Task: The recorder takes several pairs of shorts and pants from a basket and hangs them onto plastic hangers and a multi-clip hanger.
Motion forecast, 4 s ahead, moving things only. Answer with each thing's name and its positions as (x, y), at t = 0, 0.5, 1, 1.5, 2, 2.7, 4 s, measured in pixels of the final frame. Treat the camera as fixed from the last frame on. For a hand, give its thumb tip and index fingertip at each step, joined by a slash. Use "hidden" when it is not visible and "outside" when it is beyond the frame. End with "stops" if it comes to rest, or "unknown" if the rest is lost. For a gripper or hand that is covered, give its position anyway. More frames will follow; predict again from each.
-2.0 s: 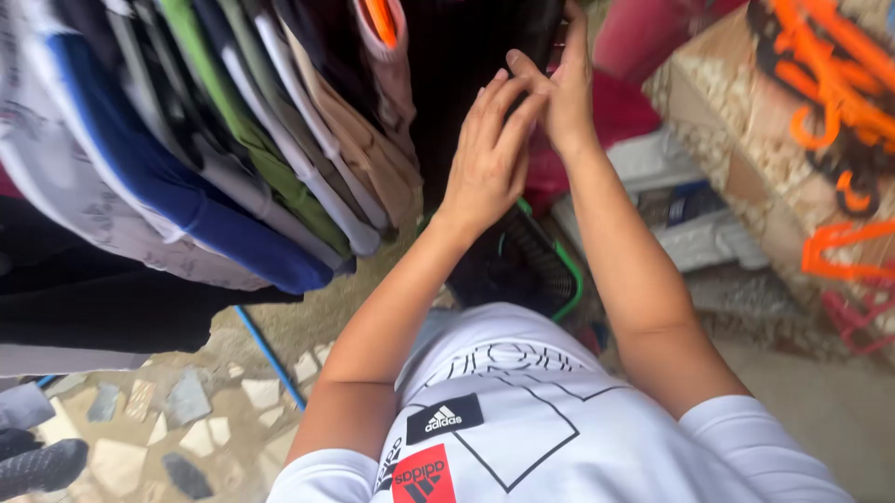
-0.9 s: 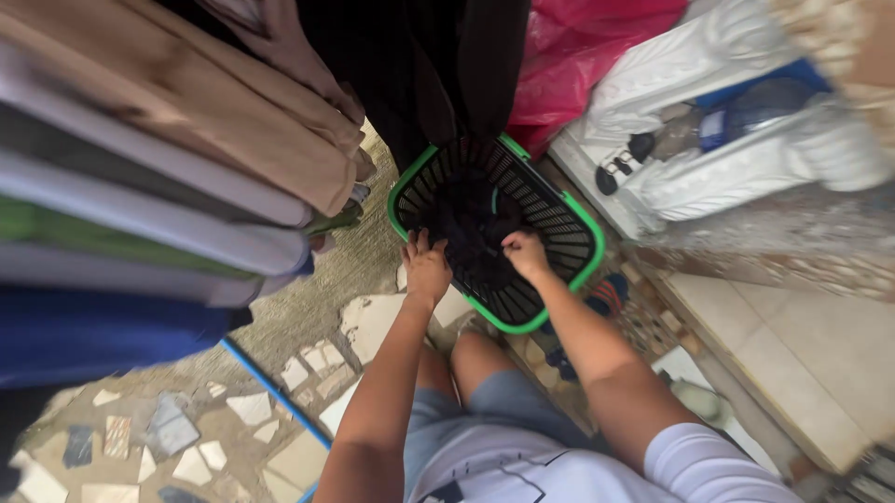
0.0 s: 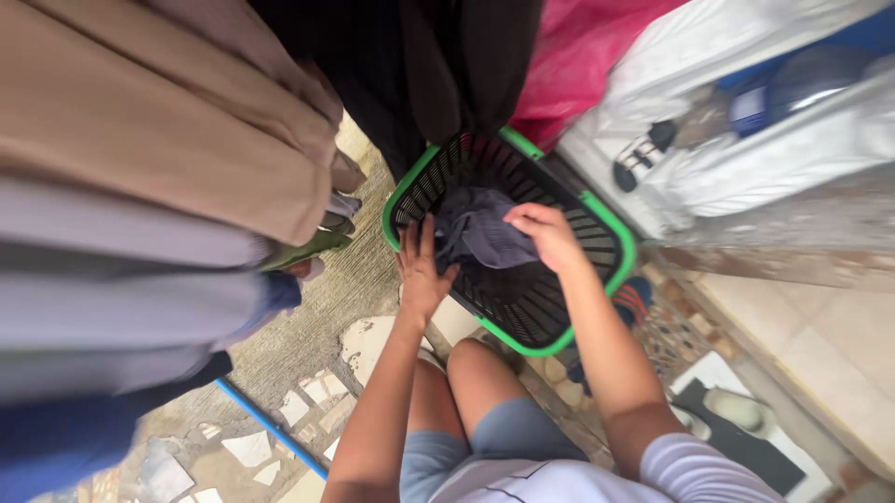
gray-purple drawstring shorts: (482, 231) (613, 336) (629, 284) (603, 248) (606, 360) (629, 279) (755, 343)
left hand: (456, 268)/(430, 217) (615, 225)/(587, 215) (499, 232)/(501, 202) (360, 183)/(401, 122) (713, 371)/(787, 95) (522, 161)/(518, 133) (887, 259)/(870, 264)
right hand: (516, 223)/(510, 218) (802, 269)/(755, 232) (890, 255)/(862, 219) (823, 258)/(846, 204) (732, 255)/(747, 202) (760, 260)/(790, 192) outside

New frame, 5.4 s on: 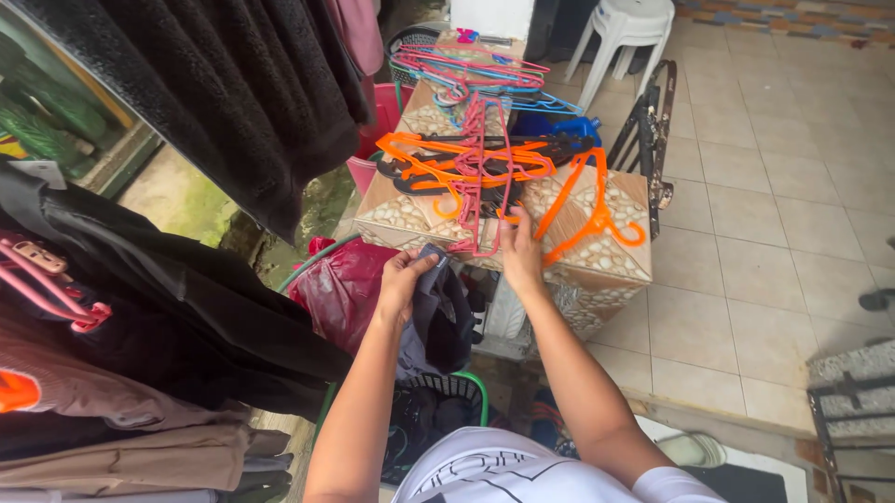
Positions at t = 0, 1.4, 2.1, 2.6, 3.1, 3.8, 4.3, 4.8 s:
gray-purple drawstring shorts: (436, 314) (485, 339) (428, 351) (394, 343) (438, 349) (428, 356) stops
orange plastic hanger: (587, 210) (570, 238) (438, 362) (406, 369) (429, 366) (414, 367) (409, 369) (426, 362)
pink multi-clip hanger: (482, 175) (462, 166) stops
left hand: (431, 255)/(431, 251) (495, 306)/(500, 291) (420, 314)/(425, 293) (395, 309)/(398, 295) (435, 320)/(429, 295) (443, 310)/(440, 301) (438, 309)/(438, 303) (433, 302)/(433, 293)
right hand: (505, 222)/(515, 209) (530, 311)/(554, 294) (495, 365)/(488, 363) (475, 363)/(471, 359) (464, 340)/(459, 327) (445, 341)/(452, 304) (437, 343)/(452, 288) (461, 335)/(464, 316)

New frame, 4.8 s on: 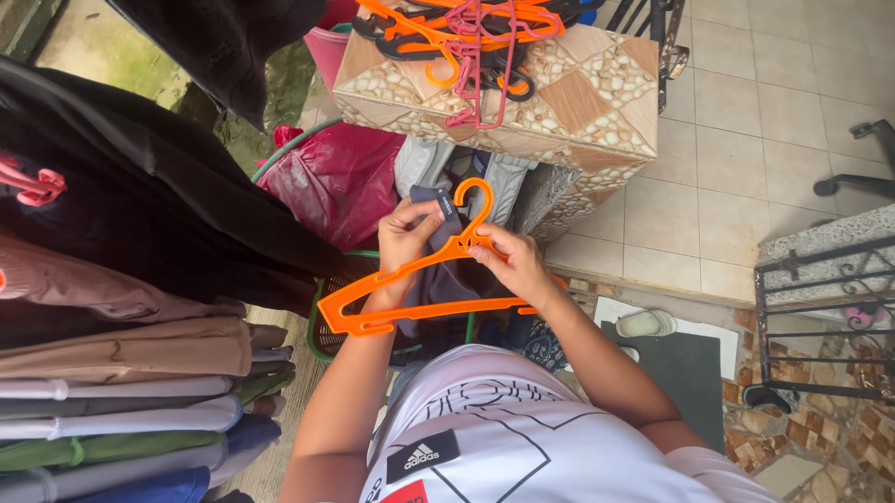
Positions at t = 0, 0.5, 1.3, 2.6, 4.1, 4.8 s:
gray-purple drawstring shorts: (434, 272) (425, 266) (429, 269) (475, 257) (477, 245) (447, 236)
orange plastic hanger: (436, 279) (437, 288) (451, 297) (485, 249) (514, 213) (490, 222)
left hand: (442, 215)/(443, 205) (459, 222)/(443, 195) (450, 227)/(457, 213) (487, 240)/(489, 196) (478, 225)/(467, 196) (446, 218)/(430, 204)
right hand: (473, 250)/(475, 229) (470, 255)/(467, 254) (462, 264)/(462, 255) (494, 242)/(501, 211) (525, 205)/(552, 178) (525, 235)/(509, 219)

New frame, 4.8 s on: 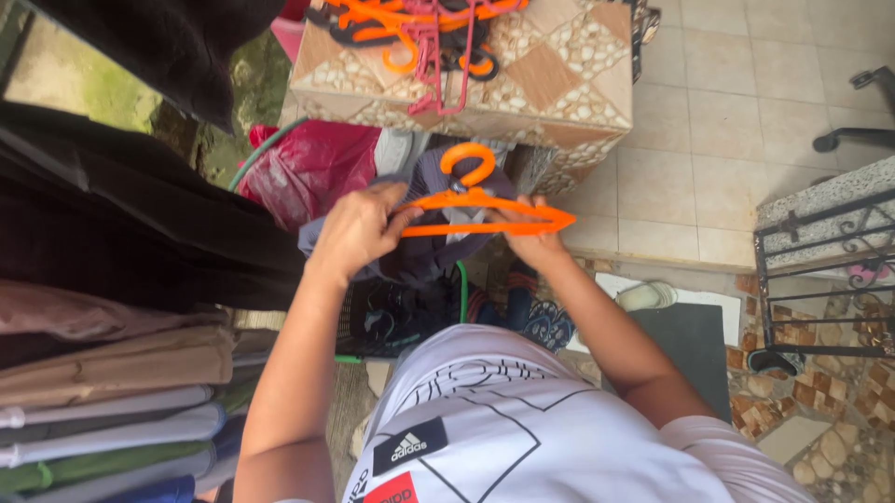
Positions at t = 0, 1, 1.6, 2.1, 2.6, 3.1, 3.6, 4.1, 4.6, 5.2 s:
gray-purple drawstring shorts: (427, 231) (422, 221) (428, 202) (436, 218) (443, 259) (431, 288) (445, 280) (477, 303) (480, 303) (452, 290)
orange plastic hanger: (468, 212) (444, 193) (440, 171) (429, 187) (440, 224) (439, 264) (466, 258) (461, 271) (455, 300) (459, 262)
left hand: (418, 212)/(402, 199) (393, 198)/(378, 187) (453, 270)/(429, 273) (418, 242)/(404, 252) (420, 217)/(413, 204) (444, 243)/(431, 260) (435, 253)/(445, 267) (446, 314)/(456, 286) (447, 311)/(452, 301) (459, 259)/(458, 252)
right hand: (509, 223)/(491, 208) (501, 207)/(513, 174) (510, 191)/(519, 168) (511, 199)/(516, 179) (510, 216)/(515, 196) (457, 279)/(476, 239) (480, 260)/(478, 253) (482, 276)/(478, 267) (496, 267)/(498, 261) (520, 195)/(492, 185)

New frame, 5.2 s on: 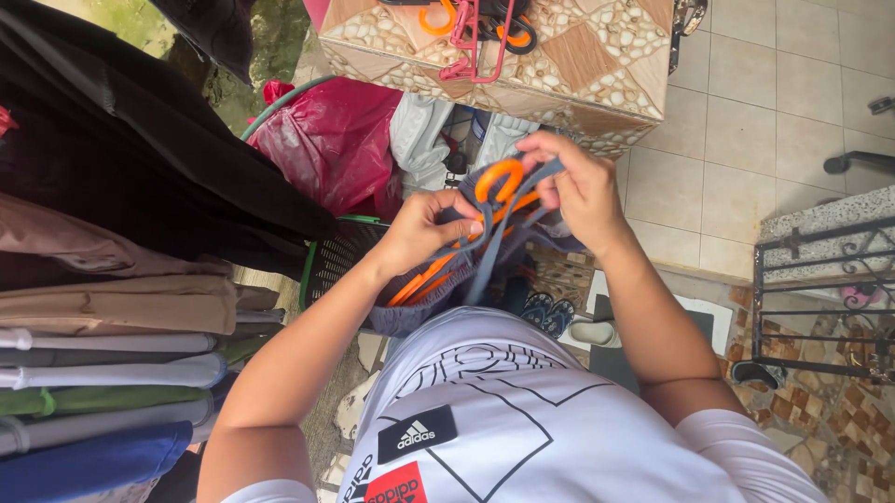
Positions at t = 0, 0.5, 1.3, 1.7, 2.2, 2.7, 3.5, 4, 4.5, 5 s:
gray-purple drawstring shorts: (468, 258) (507, 287) (476, 295) (473, 279) (476, 278) (482, 280) (456, 280) (468, 294) (475, 290) (477, 292)
orange plastic hanger: (478, 231) (507, 284) (490, 306) (480, 294) (478, 298) (487, 303) (479, 304) (482, 312) (482, 303) (484, 304)
left hand: (479, 228)/(478, 220) (499, 293)/(499, 285) (495, 273)/(502, 275) (477, 248)/(487, 245) (473, 250)/(484, 244) (444, 238)/(454, 244) (433, 247)/(424, 251) (475, 270)/(483, 272) (454, 265)/(475, 268) (436, 246)/(437, 269)
right hand: (555, 166)/(528, 152) (488, 152)/(484, 155) (507, 283)/(485, 268) (526, 251)/(503, 239) (486, 245)/(473, 234) (511, 256)/(501, 250) (520, 266)/(514, 269) (560, 243)/(550, 260) (527, 255)/(515, 221) (528, 254)/(523, 271)

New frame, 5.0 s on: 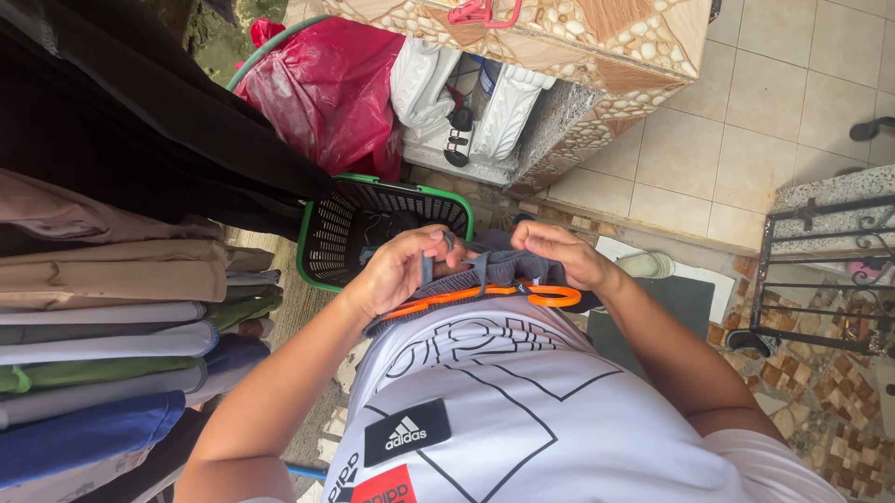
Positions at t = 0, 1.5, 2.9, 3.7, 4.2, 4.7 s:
gray-purple drawstring shorts: (475, 279) (468, 275) (465, 261) (445, 251) (410, 227) (408, 228)
orange plastic hanger: (482, 292) (510, 298) (507, 280) (461, 245) (426, 190) (426, 181)
left hand: (435, 232)/(435, 255) (478, 261)/(467, 243) (439, 262)/(438, 258) (441, 271)/(427, 240) (390, 214)/(383, 185) (365, 195)/(360, 181)
right hand: (530, 241)/(523, 258) (491, 251)/(481, 243) (521, 267)/(529, 263) (474, 245)/(463, 225) (476, 215)/(460, 151) (510, 168)/(501, 153)

